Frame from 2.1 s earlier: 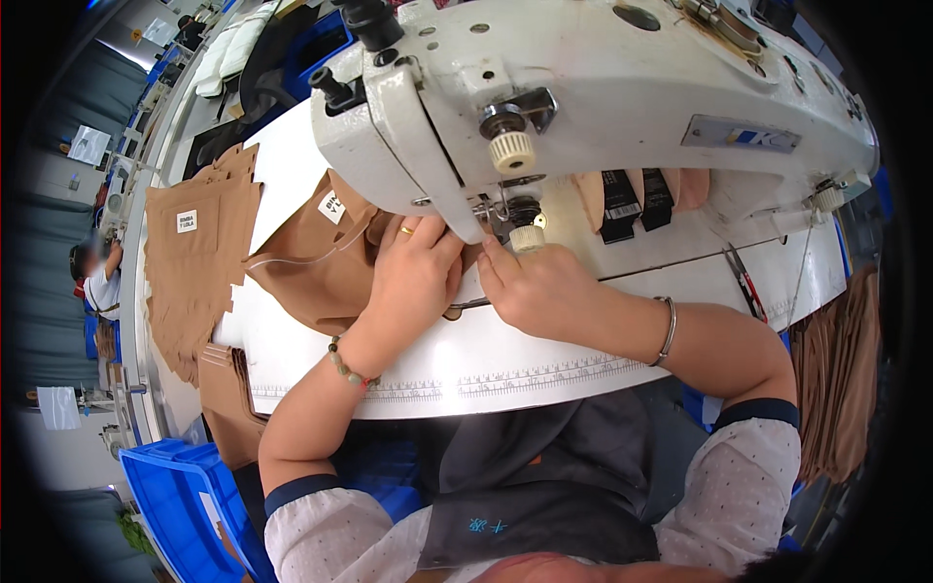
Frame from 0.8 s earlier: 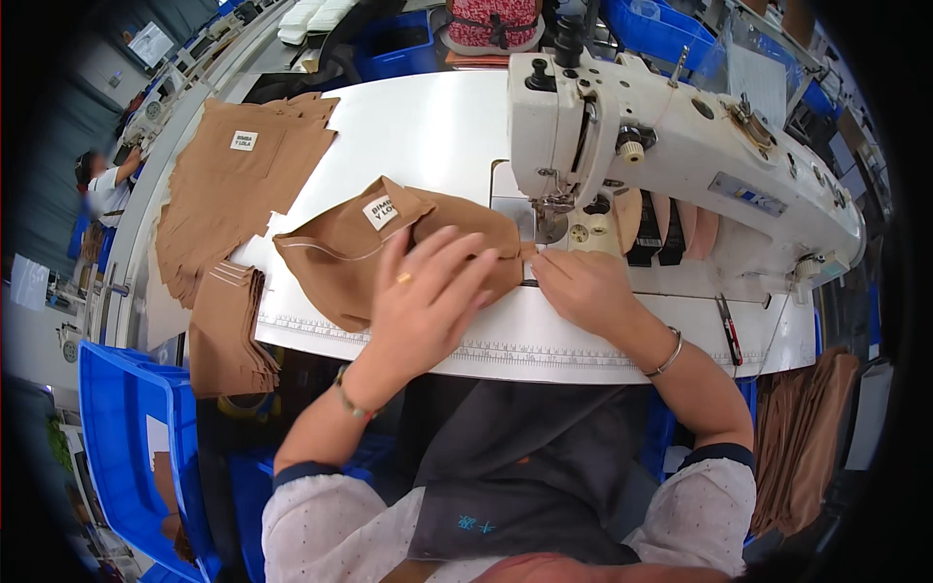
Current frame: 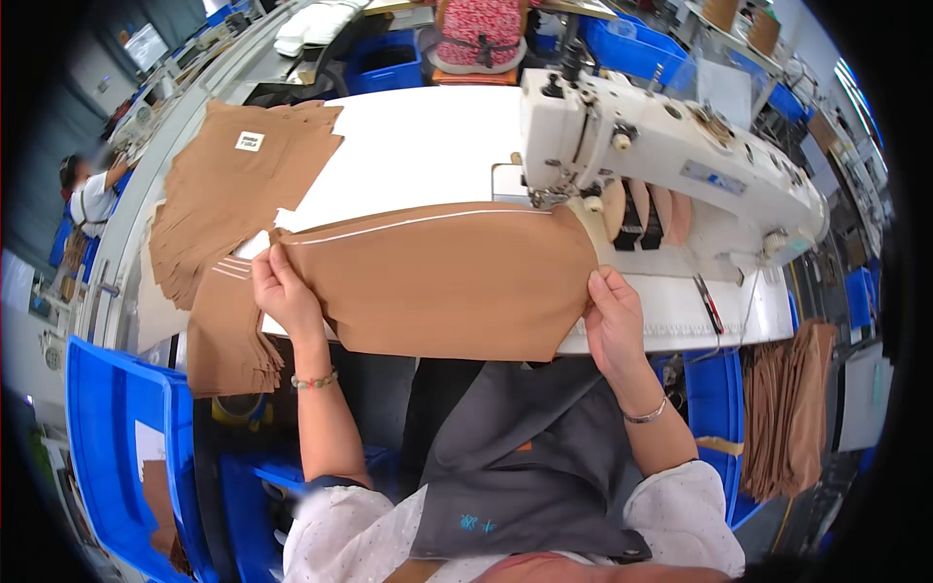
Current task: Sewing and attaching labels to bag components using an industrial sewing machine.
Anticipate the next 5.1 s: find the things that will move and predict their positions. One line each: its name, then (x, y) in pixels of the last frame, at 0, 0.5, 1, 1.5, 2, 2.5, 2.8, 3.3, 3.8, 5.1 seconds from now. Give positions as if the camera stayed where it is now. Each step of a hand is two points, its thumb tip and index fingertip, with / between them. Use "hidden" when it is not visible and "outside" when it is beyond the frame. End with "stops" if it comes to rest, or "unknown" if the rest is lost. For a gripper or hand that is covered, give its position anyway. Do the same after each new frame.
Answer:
sewn brown fabric bag lining: (437, 283) (479, 294) (815, 371) (809, 387) (804, 376) stops
brown fabric panel with white logo patch: (248, 172) (248, 172) (248, 172) (248, 172) (248, 172) (237, 173) (238, 167) (241, 162) (367, 231) (438, 198)
brown fabric panel with white line: hidden hidden hidden hidden hidden hidden hidden hidden (216, 333) (428, 301)
left hand: (278, 248)/(287, 248) (354, 245)/(326, 224) (334, 243)/(320, 231) (335, 259)/(327, 247) (266, 200)/(262, 196) (286, 190)/(285, 189) (295, 191)/(293, 190) (279, 171)/(278, 174) (450, 285)/(446, 284) (449, 255)/(434, 238)
right hand: (590, 273)/(581, 272) (462, 377)/(449, 319) (826, 404)/(835, 375) (788, 395)/(813, 386) (633, 346)/(640, 315) (557, 362)/(563, 319) (552, 357)/(568, 310) (548, 342)/(566, 302) (538, 340)/(548, 293) (479, 319)/(464, 291)

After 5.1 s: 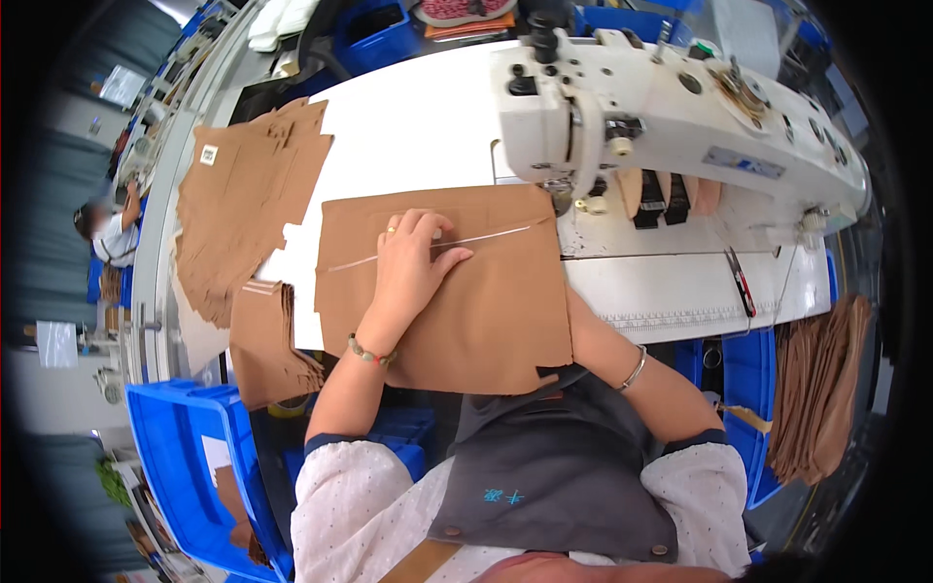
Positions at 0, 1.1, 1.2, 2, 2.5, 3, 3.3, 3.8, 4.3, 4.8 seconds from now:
brown fabric panel with white logo patch: (437, 195) (377, 215) (380, 214) stops
left hand: (460, 248)/(441, 234) (518, 248)/(490, 232) (522, 255)/(493, 237) (527, 244)/(529, 232) (525, 223)/(517, 223) (522, 234)/(517, 228) (525, 237)/(524, 232) (527, 225)/(523, 228) (522, 236)/(514, 235) (526, 239)/(520, 241)
right hand: (497, 313)/(482, 280) (531, 345)/(526, 328) (560, 271)/(561, 271) (544, 244)/(543, 254) (543, 244)/(540, 251) (540, 252)/(528, 250) (542, 252)/(536, 255) (548, 241)/(541, 249) (549, 252)/(533, 249) (545, 251)/(533, 250)

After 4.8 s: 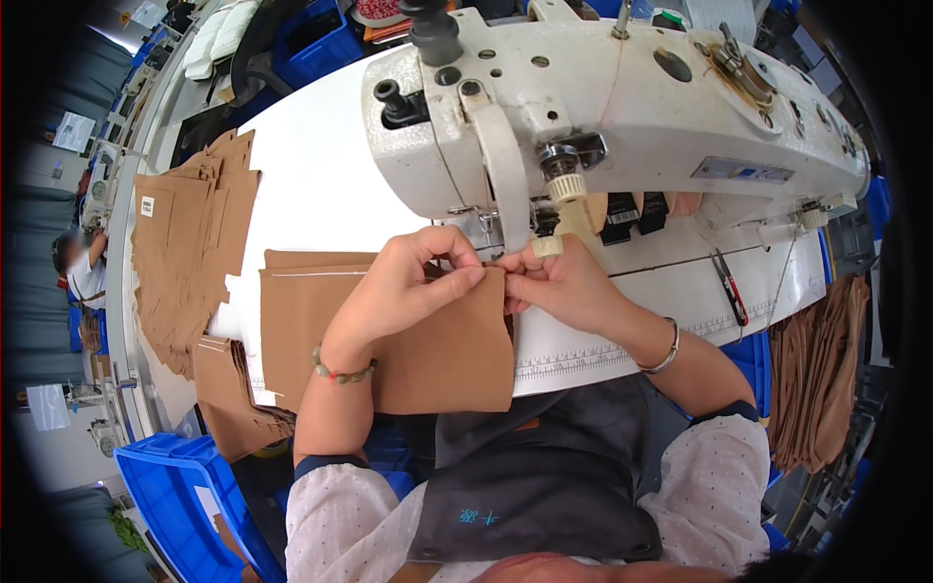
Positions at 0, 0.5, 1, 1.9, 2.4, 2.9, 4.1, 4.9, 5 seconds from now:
brown fabric panel with white logo patch: (315, 258) (317, 257) (315, 258) (316, 258) (285, 272) hidden hidden hidden hidden
brown fabric panel with white line: (391, 341) (392, 338) (391, 339) (390, 339) (385, 345) (272, 392) (388, 327) stops
left hand: (475, 272)/(469, 274) (472, 264)/(468, 256) (472, 269)/(471, 263) (478, 268)/(475, 270) (409, 251)/(407, 243) (189, 275)/(188, 278) (476, 233)/(470, 232) (482, 213)/(478, 205) (481, 213)/(477, 204)
right hand: (501, 281)/(487, 279) (503, 275)/(493, 272) (497, 277)/(498, 272) (499, 282)/(494, 275) (468, 371)/(466, 347) (330, 415)/(361, 422) (521, 275)/(507, 258) (522, 258)/(508, 241) (522, 259)/(506, 240)

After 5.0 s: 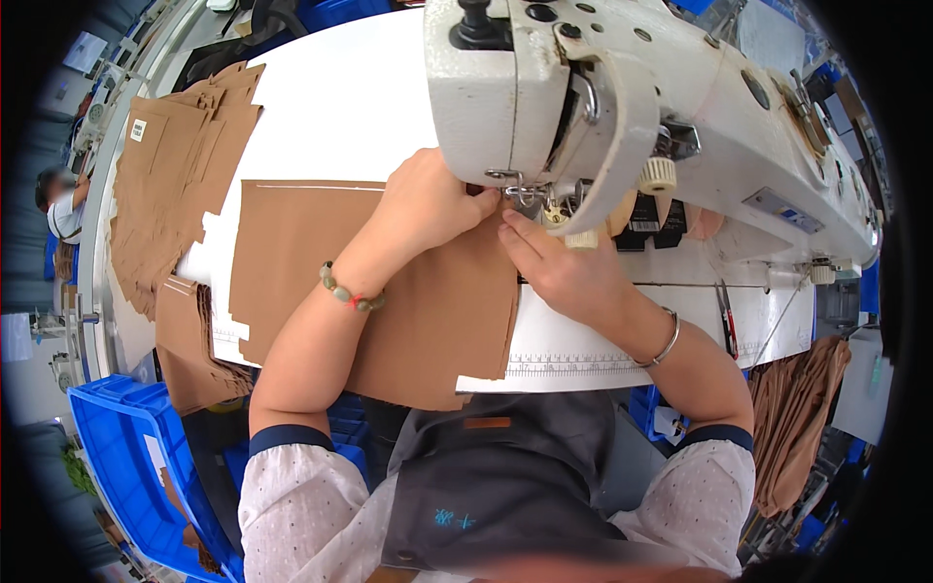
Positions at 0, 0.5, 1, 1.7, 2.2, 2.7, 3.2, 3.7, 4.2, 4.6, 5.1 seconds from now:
brown fabric panel with white line: (379, 291) (382, 292) (377, 292) (375, 291) (366, 284) (367, 271) (373, 264) (379, 263) (365, 264) stops
black barcode label: hidden hidden hidden hidden hidden hidden (626, 208) (631, 208) (521, 278) (504, 288) (515, 307)
black printed label: hidden hidden hidden hidden hidden hidden (691, 224) (691, 224) (691, 224) (673, 222) (636, 274)
left hand: (495, 191)/(492, 180) (491, 196)/(486, 180) (402, 201)/(380, 203) (449, 262)/(472, 229) (471, 275)/(499, 246) (460, 247)/(489, 224) (457, 237)/(484, 216) (480, 245)/(497, 225) (510, 281)/(510, 293) (509, 275)/(508, 290) (516, 296)/(521, 300)
right hand: (529, 248)/(517, 225) (530, 255)/(513, 226) (513, 304)/(509, 287) (511, 309)/(510, 290) (512, 295)/(511, 281) (512, 270)/(521, 267) (532, 278)/(539, 275) (643, 247)/(638, 227) (534, 343)/(539, 337) (674, 239)/(672, 223) (612, 314)/(615, 305)

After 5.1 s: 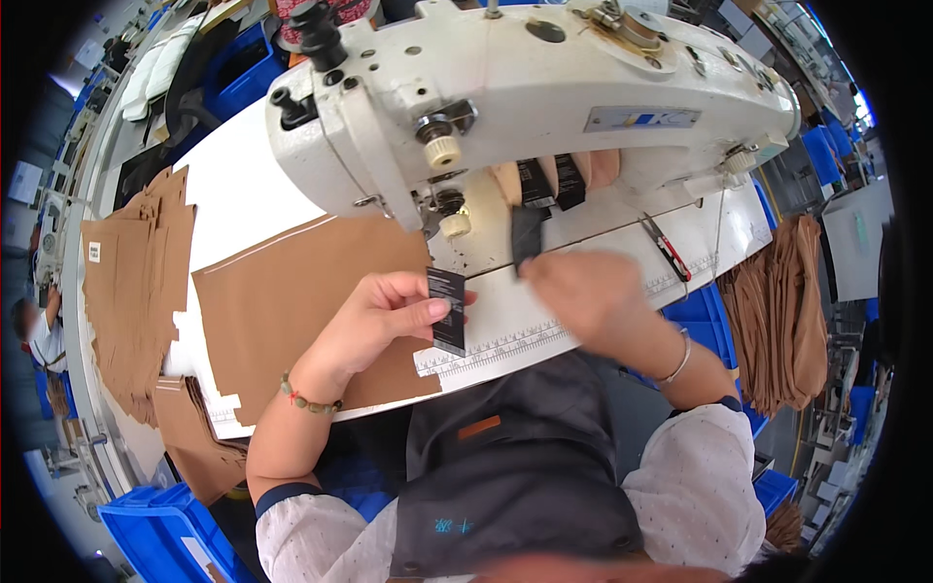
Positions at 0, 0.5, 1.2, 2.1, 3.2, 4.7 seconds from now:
brown fabric panel with white line: (309, 313) (309, 313) (309, 313) (309, 313) (318, 319) (286, 307)
black barcode label: (448, 309) (437, 282) (416, 257) (413, 273) hidden (407, 267)
black printed label: (528, 238) (436, 275) (412, 250) (410, 263) hidden hidden
left hand: (444, 299)/(452, 301) (423, 289)/(418, 259) (394, 270)/(391, 257) (411, 273)/(406, 266) (489, 431)/(482, 429) (402, 256)/(396, 257)
right hand: (539, 284)/(538, 274) (455, 279)/(457, 247) (451, 258)/(461, 245) (446, 274)/(449, 264) (440, 325)/(442, 320) (470, 247)/(473, 243)

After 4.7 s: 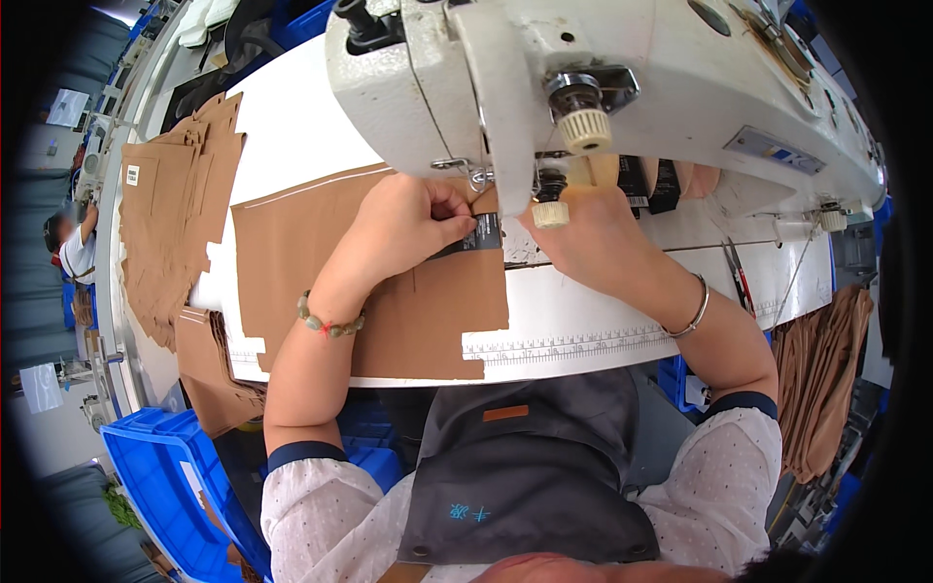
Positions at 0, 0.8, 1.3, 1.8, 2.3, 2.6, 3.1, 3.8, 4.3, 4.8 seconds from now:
brown fabric panel with white logo patch: (430, 318) (430, 318) (430, 318) (430, 318) (430, 318) (430, 318) (445, 366) (440, 329) (466, 323) (471, 323)
brown fabric panel with white line: (328, 255) (312, 259) (361, 230) (349, 266) (347, 266) (349, 267) (354, 266) (355, 240) stops
black barcode label: (469, 235) (446, 234) (484, 229) hidden hidden hidden hidden hidden hidden hidden
left hand: (467, 223)/(459, 222) (406, 217)/(381, 200) (352, 263)/(360, 244) (462, 275)/(473, 232) (451, 271)/(484, 234) (449, 275)/(482, 235) (459, 285)/(491, 247) (471, 239)/(492, 208) (444, 275)/(461, 255) (463, 280)/(483, 264)
right hand: (543, 228)/(547, 223) (521, 253)/(500, 243) (519, 254)/(518, 246) (516, 263)/(493, 238) (520, 264)/(495, 241) (522, 264)/(497, 241) (520, 250)/(512, 236) (532, 229)/(530, 225) (535, 233)/(530, 227) (527, 253)/(531, 250)

